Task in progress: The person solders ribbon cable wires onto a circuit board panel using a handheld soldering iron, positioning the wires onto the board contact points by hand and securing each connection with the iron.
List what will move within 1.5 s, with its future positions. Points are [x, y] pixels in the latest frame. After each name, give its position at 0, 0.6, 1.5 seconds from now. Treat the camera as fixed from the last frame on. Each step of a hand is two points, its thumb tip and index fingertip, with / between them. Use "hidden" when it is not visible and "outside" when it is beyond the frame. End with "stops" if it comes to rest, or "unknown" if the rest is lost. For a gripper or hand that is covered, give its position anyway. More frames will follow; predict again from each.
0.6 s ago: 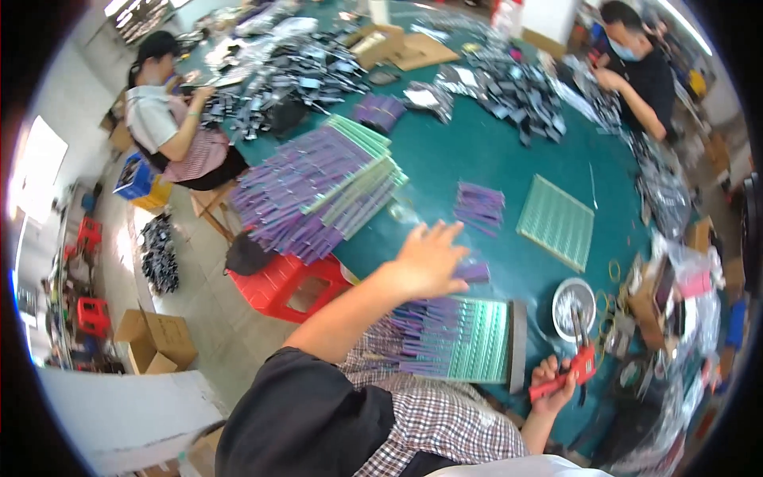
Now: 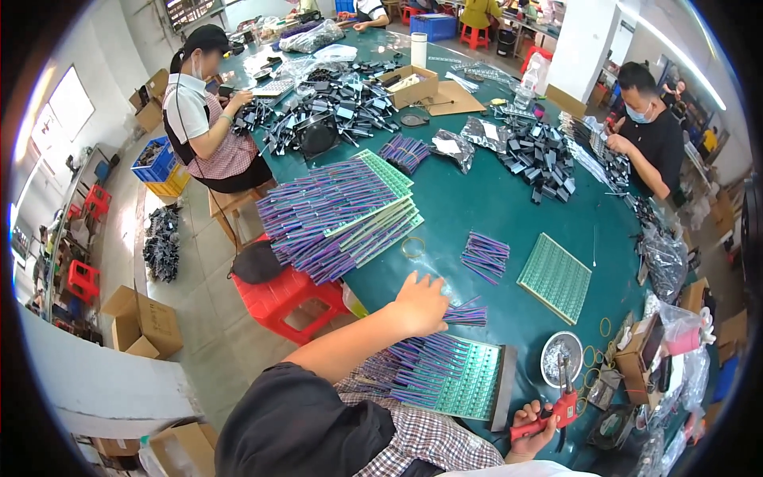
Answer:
left hand: [443, 325]/[446, 299] [434, 342]/[435, 320] [432, 343]/[434, 320]

